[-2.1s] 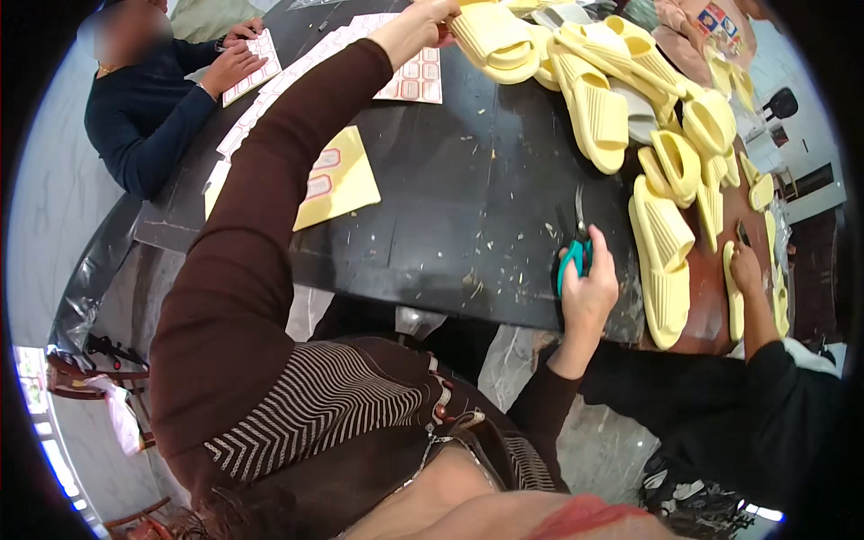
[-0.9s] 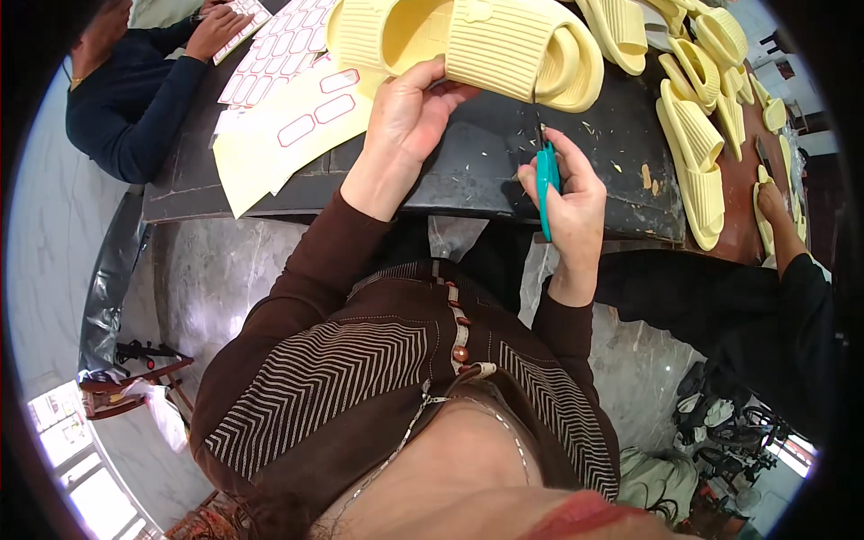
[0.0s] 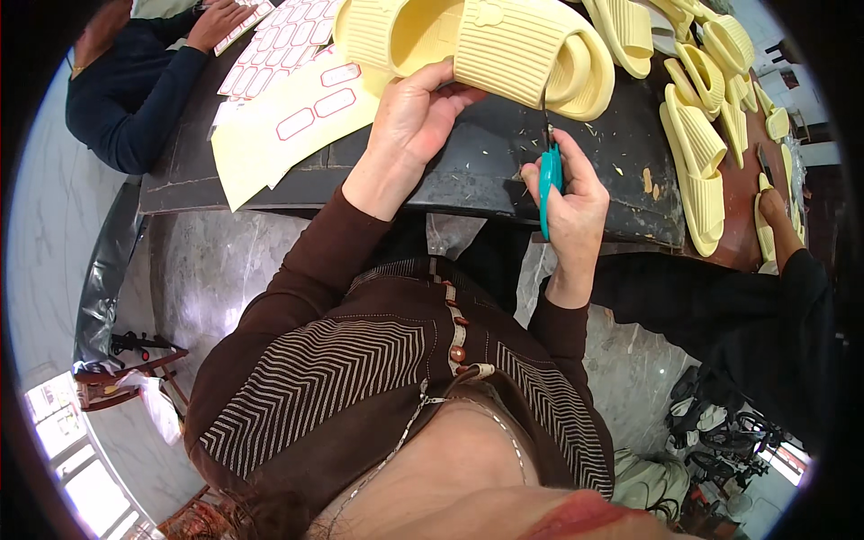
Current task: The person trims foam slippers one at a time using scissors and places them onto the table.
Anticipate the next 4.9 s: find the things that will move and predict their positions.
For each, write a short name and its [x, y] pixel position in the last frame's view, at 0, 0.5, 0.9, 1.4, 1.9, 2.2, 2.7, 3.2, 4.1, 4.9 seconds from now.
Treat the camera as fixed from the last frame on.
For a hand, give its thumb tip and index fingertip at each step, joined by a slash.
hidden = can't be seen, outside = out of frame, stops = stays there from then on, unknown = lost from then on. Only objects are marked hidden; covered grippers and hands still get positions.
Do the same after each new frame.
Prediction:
teal-handled scissors: [549, 151] [550, 151] [553, 151] [554, 151] [562, 157] [591, 169] [613, 176] [622, 173] [594, 183] [612, 193]
nested pair of yellow foam slippers: [473, 45] [472, 46] [472, 46] [472, 50] [465, 42] [472, 49] [502, 77] [519, 93] [658, 63] [738, 153]
left hand: [448, 60]/[459, 49] [449, 57]/[461, 48] [451, 60]/[463, 49] [452, 62]/[464, 53] [451, 59]/[460, 47] [464, 67]/[464, 51] [485, 77]/[481, 71] [500, 107]/[498, 80] [606, 4]/[605, 13] [723, 164]/[726, 149]
right hand: [526, 170]/[545, 132] [528, 170]/[548, 131] [533, 172]/[549, 132] [531, 169]/[552, 132] [533, 172]/[555, 136] [557, 184]/[585, 151] [581, 189]/[614, 156] [595, 185]/[623, 155] [614, 169]/[602, 147] [624, 177]/[613, 167]

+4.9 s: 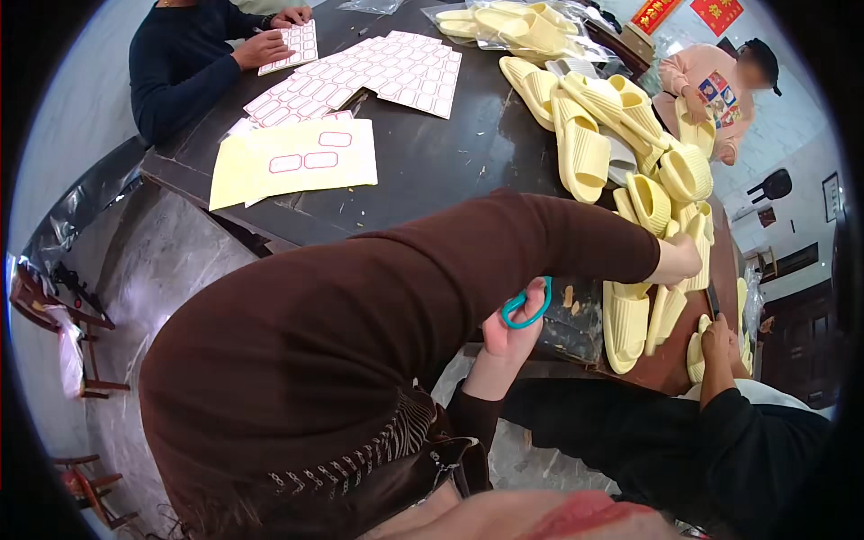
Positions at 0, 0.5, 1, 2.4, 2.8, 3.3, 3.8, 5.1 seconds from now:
teal-handled scissors: [529, 297] [528, 278] [535, 259] [617, 181] [637, 191] [581, 172] [537, 167] [527, 170]
nested pair of yellow foam slippers: [581, 146] [581, 146] [581, 146] [581, 146] [594, 144] [536, 99] [490, 104] [495, 88]
left hand: [663, 282]/[668, 268] [593, 243]/[594, 229] [324, 79]/[371, 45] [543, 101]/[570, 105] [560, 109]/[581, 102] [515, 117]/[512, 86] [486, 134]/[463, 97] [473, 124]/[457, 91]
right hand: [543, 283]/[536, 274] [545, 277]/[535, 251] [540, 251]/[535, 234] [613, 176]/[606, 156] [643, 195]/[635, 166] [567, 177]/[594, 152] [533, 182]/[550, 148] [527, 189]/[536, 155]

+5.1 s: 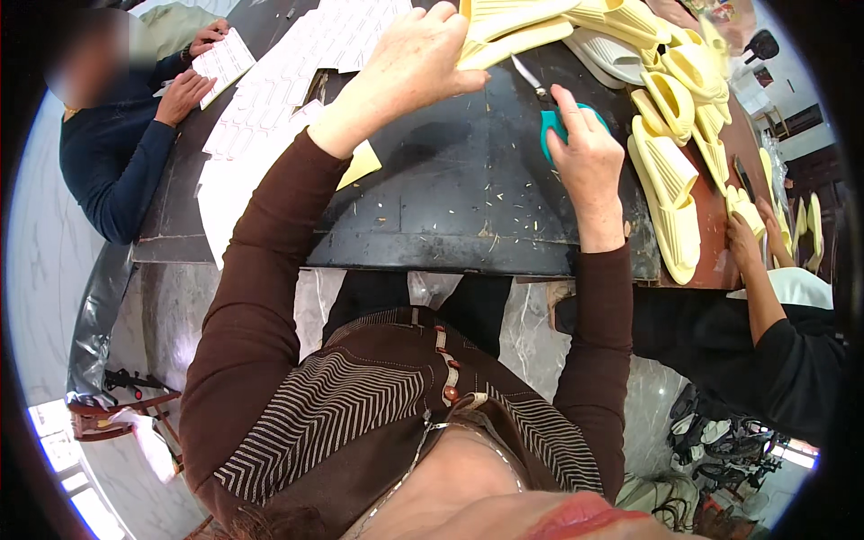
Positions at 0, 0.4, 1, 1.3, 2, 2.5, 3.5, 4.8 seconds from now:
teal-handled scissors: [548, 105] [631, 112] [616, 101] [599, 106] [599, 114] [593, 116] [599, 153] [619, 144]
nested pair of yellow foam slippers: [499, 30] [528, 27] [544, 90] [549, 116] [543, 112] [521, 118] [510, 118] [553, 144]
left hand: [477, 71]/[446, 40] [460, 54]/[464, 31] [480, 82]/[511, 83] [490, 98]/[513, 105] [497, 86]/[528, 78] [498, 61]/[518, 42] [495, 48]/[513, 31] [502, 64]/[525, 45]
right hand: [552, 125]/[555, 88] [606, 106]/[632, 89] [598, 97]/[603, 82] [588, 97]/[582, 81] [584, 106]/[576, 90] [574, 106]/[567, 103] [610, 158]/[611, 110] [637, 174]/[634, 121]

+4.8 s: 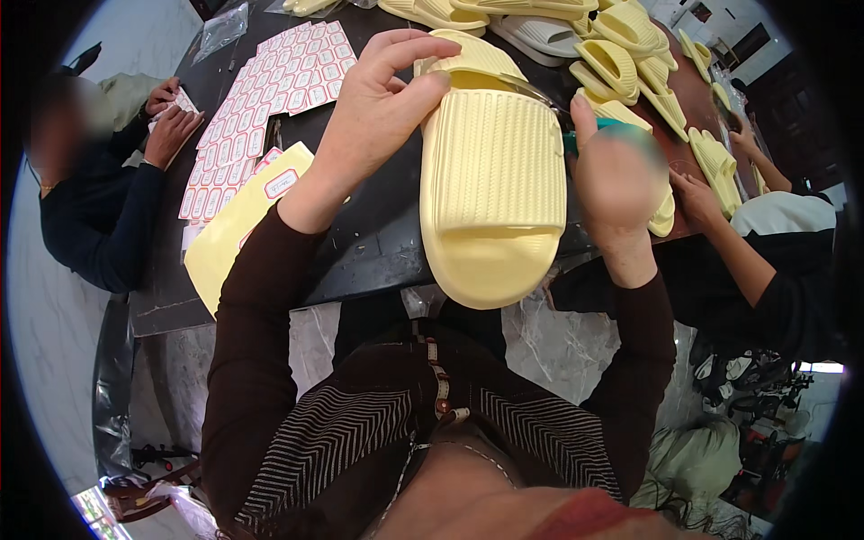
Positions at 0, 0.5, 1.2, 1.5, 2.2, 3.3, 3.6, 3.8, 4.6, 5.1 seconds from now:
teal-handled scissors: [567, 121] [571, 124] [575, 127] [574, 129] [570, 127] [534, 112] [535, 112] [533, 111] [564, 137] [547, 159]
nested pair of yellow foam slippers: [490, 148] [495, 157] [496, 161] [494, 163] [495, 161] [454, 101] [453, 93] [448, 88] [461, 106] [469, 111]
left hand: [437, 74]/[456, 50] [440, 83]/[460, 55] [447, 87]/[464, 59] [447, 88]/[463, 55] [440, 86]/[458, 56] [419, 66]/[422, 18] [417, 56]/[410, 13] [413, 53]/[400, 9] [420, 59]/[418, 49] [428, 61]/[432, 57]
right hand: [591, 144]/[576, 96] [596, 146]/[579, 99] [596, 149]/[581, 104] [596, 152]/[579, 105] [592, 147]/[574, 103] [525, 124]/[537, 96] [525, 129]/[537, 102] [525, 129]/[537, 101] [557, 147]/[569, 110] [573, 182]/[548, 134]

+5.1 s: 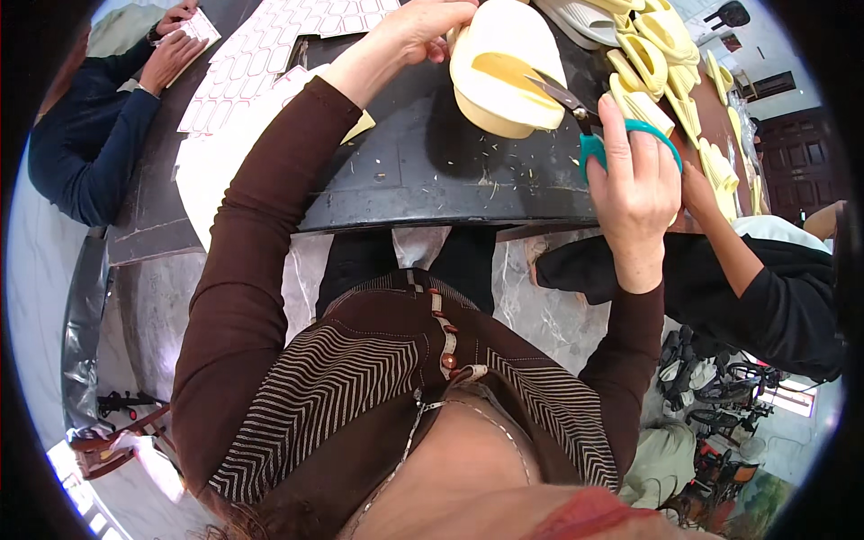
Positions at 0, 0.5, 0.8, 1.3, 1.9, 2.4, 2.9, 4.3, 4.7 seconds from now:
teal-handled scissors: [590, 121] [590, 121] [590, 119] [589, 113] [588, 113] [584, 112] [579, 114] [549, 120] [541, 122]
nested pair of yellow foam slippers: [506, 67] [509, 72] [511, 74] [512, 73] [511, 73] [506, 71] [506, 74] [646, 64] [649, 71]
left hand: [479, 12]/[480, 11] [479, 16]/[481, 10] [476, 20]/[478, 13] [475, 20]/[476, 13] [473, 20]/[471, 11] [470, 19]/[470, 6] [470, 16]/[468, 6] [631, 1]/outside [696, 51]/[691, 56]
right hand: [607, 150]/[601, 98] [605, 150]/[600, 99] [603, 147]/[600, 97] [603, 142]/[600, 93] [605, 143]/[597, 93] [596, 138]/[592, 91] [594, 141]/[587, 93] [545, 134]/[559, 109] [539, 126]/[552, 106]

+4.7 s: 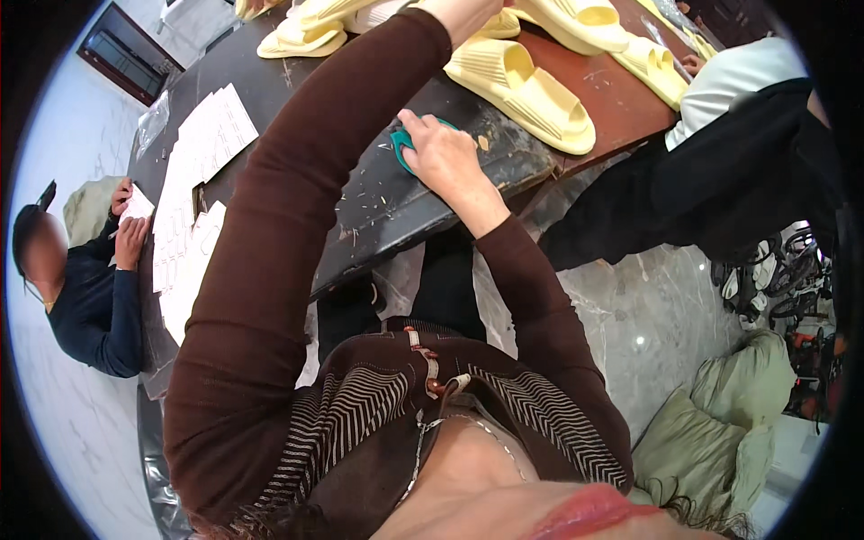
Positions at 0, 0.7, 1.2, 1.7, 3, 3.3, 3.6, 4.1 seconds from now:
teal-handled scissors: [402, 142] [409, 143] [420, 143] [585, 247] [561, 215] stops
nested pair of yellow foam slippers: [517, 89] [517, 89] [543, 106] [508, 102] [488, 124] stops
left hand: outside [543, 22]/[541, 23] [523, 82]/[536, 70] [462, 111]/[458, 100] [442, 141]/[439, 132] unknown
right hand: [403, 146]/[404, 122] [415, 146]/[421, 125] [426, 152]/[429, 134] [564, 250]/[585, 218] [544, 226]/[565, 197] [549, 226]/[568, 195] stops

